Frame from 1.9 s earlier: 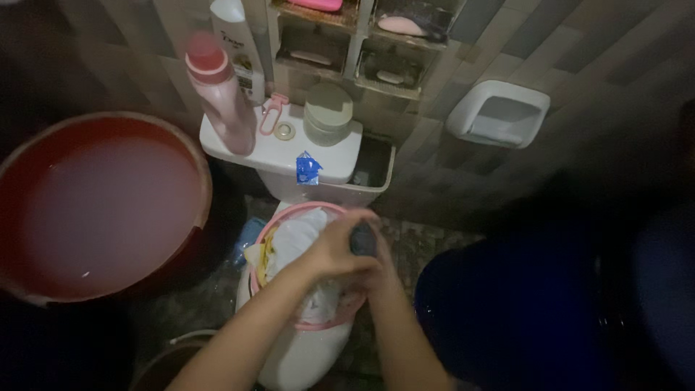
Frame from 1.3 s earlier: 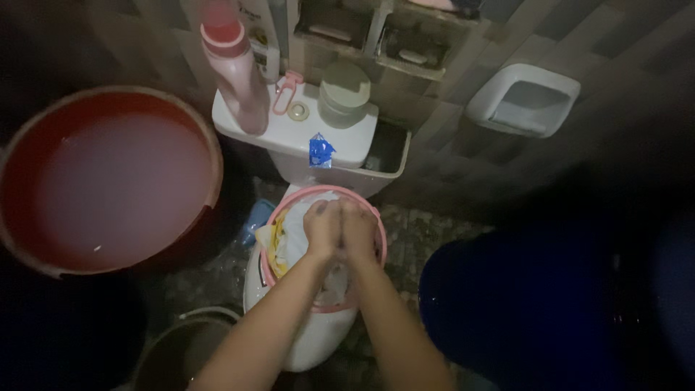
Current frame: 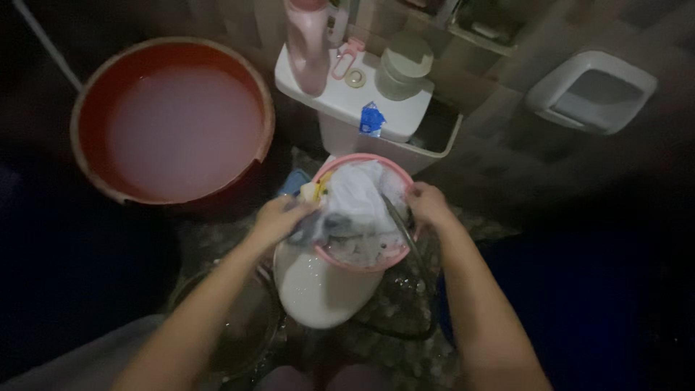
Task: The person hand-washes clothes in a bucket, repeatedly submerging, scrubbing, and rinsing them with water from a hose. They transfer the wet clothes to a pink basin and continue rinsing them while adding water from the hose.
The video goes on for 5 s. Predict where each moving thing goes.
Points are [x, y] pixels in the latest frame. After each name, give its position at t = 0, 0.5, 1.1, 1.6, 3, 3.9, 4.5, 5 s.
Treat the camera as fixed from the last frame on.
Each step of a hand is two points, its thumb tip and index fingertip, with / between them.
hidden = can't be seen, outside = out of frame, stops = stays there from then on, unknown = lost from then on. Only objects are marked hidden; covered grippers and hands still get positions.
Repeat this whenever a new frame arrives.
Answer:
small dark grey-blue garment: [313, 227] [235, 293] [228, 307] stops
yellow-trimmed underwear: [315, 192] [315, 192] [331, 191] [345, 190] [347, 196] [356, 207] [358, 215] [420, 221]
large white garment: [358, 195] [358, 195] [346, 187] hidden hidden hidden hidden hidden
left hand: [312, 206]/[301, 209] [237, 314]/[230, 312] [255, 307]/[248, 300] [333, 208]/[333, 170] [337, 227]/[341, 198] [329, 185]/[322, 182] [351, 215]/[358, 199] [392, 246]/[399, 213]
right hand: [405, 197]/[407, 194] [333, 208]/[330, 199] [304, 218]/[304, 213] [359, 187]/[361, 180] [364, 236]/[367, 217] [385, 209]/[394, 210] [352, 222]/[365, 200] [445, 290]/[450, 280]

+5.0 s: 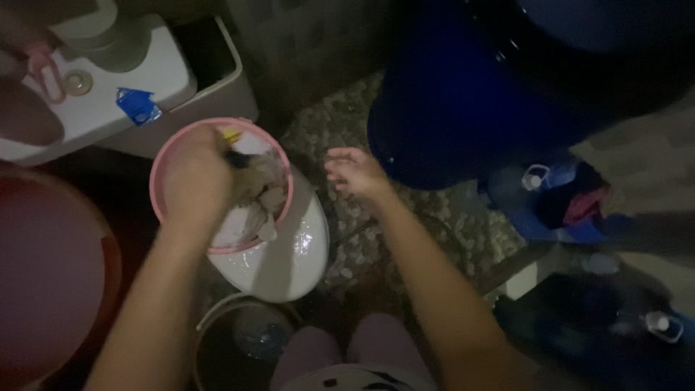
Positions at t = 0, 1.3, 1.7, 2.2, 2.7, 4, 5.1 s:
yellow-trimmed underwear: [231, 141] hidden hidden hidden hidden [175, 231] [175, 231]
green water hose: [432, 224] hidden hidden hidden [600, 274] [262, 201] [217, 125]
left hand: [244, 182]/[220, 152] [582, 201]/[615, 219] [579, 224]/[604, 237] [578, 204]/[604, 221] [607, 258]/[601, 248] [159, 160]/[184, 168] [186, 176]/[174, 162]
right hand: [331, 167]/[333, 157] outside outside/[684, 341] [591, 328]/[617, 334] [533, 298]/[559, 278] [285, 241]/[280, 247] [244, 118]/[240, 102]

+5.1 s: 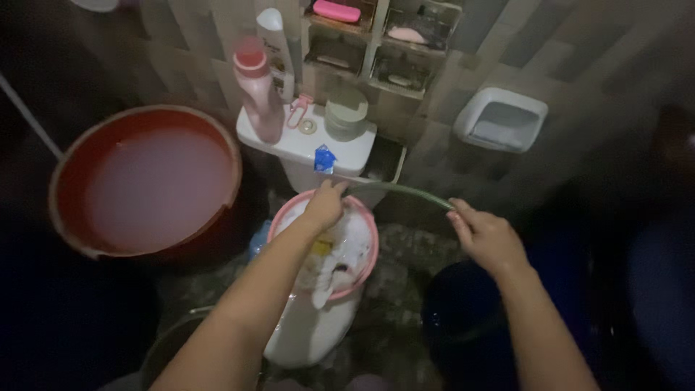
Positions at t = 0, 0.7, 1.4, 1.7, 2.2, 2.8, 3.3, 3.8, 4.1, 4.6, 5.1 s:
yellow-trimmed underwear: [321, 248] [321, 248] [321, 248] [321, 248] [321, 248] [314, 234] [325, 189] [327, 202] [325, 194] [315, 233] [325, 233]
green water hose: [402, 190] [411, 202] [372, 239] [384, 253] [344, 282] [358, 263] stops
left hand: [346, 202]/[346, 185] [352, 206]/[356, 200] [286, 281]/[286, 270] [271, 287]/[270, 272] [278, 285]/[278, 267] [305, 242]/[301, 231] [317, 199]/[309, 195] [305, 220]/[290, 200] [287, 205]/[288, 198] [311, 250]/[308, 231] [310, 245]/[308, 241]
right hand: [451, 216]/[453, 201] [456, 222]/[460, 215] [376, 269]/[382, 240] [389, 298]/[401, 273] [328, 324]/[349, 285] [329, 241]/[332, 242] [345, 176]/[346, 168] [361, 165]/[362, 157] [380, 160]/[375, 157] [325, 236]/[322, 233] [327, 224]/[326, 225]

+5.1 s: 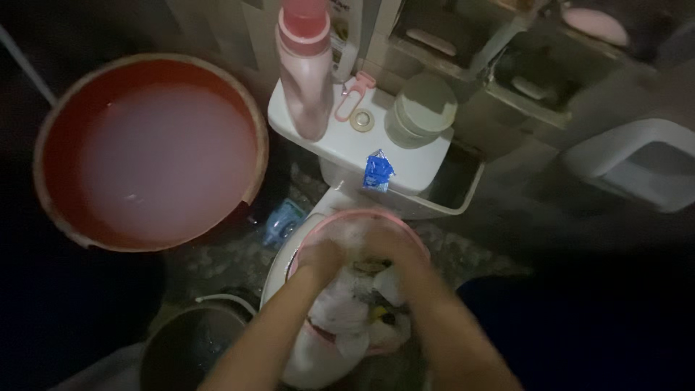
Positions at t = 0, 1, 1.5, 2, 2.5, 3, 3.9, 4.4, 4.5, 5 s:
yellow-trimmed underwear: [353, 248] [407, 231] [383, 212] [382, 215] [231, 316] [213, 348] stops
large white garment: hidden hidden hidden hidden hidden [371, 301] [359, 273] [358, 266] [354, 270] [375, 267]
left hand: [335, 261]/[333, 255] [391, 244]/[395, 215] [389, 201]/[388, 205] [380, 204]/[391, 206] [234, 315]/[223, 311] [233, 318]/[219, 304] [333, 266]/[336, 256] [345, 269]/[343, 247] [346, 277]/[350, 263] [335, 279]/[327, 248]
right hand: [360, 246]/[357, 244] [448, 214]/[416, 220] [387, 198]/[383, 206] [386, 208]/[385, 208] [358, 260]/[366, 231] [359, 254]/[370, 246] [369, 231]/[377, 232] [362, 248]/[368, 240] [348, 263]/[354, 251] [399, 247]/[401, 247]

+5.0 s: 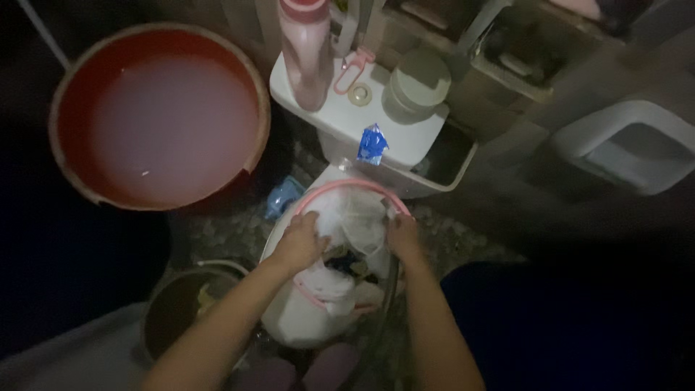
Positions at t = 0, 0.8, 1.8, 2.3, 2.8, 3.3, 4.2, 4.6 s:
green water hose: [392, 282] [430, 277] [388, 310] [393, 295] stops
large white garment: [358, 223] [383, 251] [354, 245] [354, 245] [354, 245] [354, 245] hidden hidden
small white cloth: [326, 285] [326, 285] [327, 276] [324, 280] [325, 284] [329, 239] [363, 203] [348, 220]
left hand: [323, 242]/[318, 213] [343, 242]/[339, 220] [308, 270]/[309, 263] [314, 277]/[310, 276] [302, 304]/[311, 291] [338, 247]/[318, 228] [342, 204]/[347, 192] [336, 240]/[339, 228]
right hand: [387, 220]/[390, 221] [408, 263]/[422, 246] [373, 320]/[394, 290] [376, 254]/[374, 243] [350, 243]/[354, 234] [334, 252]/[325, 235] [385, 195]/[388, 190] [350, 224]/[351, 220]

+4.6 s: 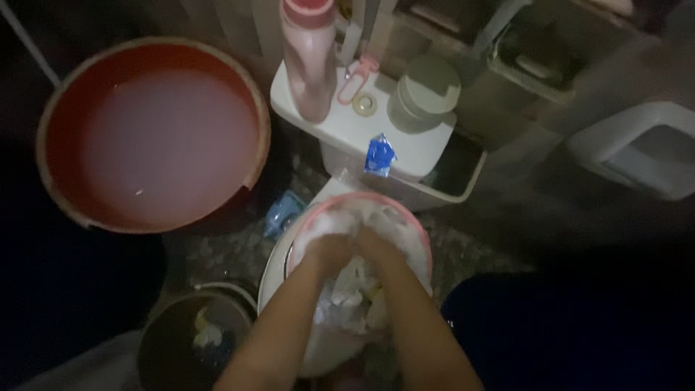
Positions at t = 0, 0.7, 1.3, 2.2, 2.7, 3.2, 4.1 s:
small white cloth: [354, 239] [388, 224] [397, 206] [370, 220] [427, 196] [416, 249] [380, 224]
left hand: [343, 260]/[346, 247] [412, 204]/[404, 183] [443, 149]/[434, 131] [343, 221]/[346, 218] [414, 238]/[422, 207] [416, 269]/[426, 244] [388, 220]/[383, 221]
right hand: [357, 243]/[358, 239] [424, 181]/[431, 169] [451, 236]/[448, 229] [390, 211]/[389, 193] [456, 193]/[459, 170] [417, 229]/[399, 220] [393, 207]/[391, 214]

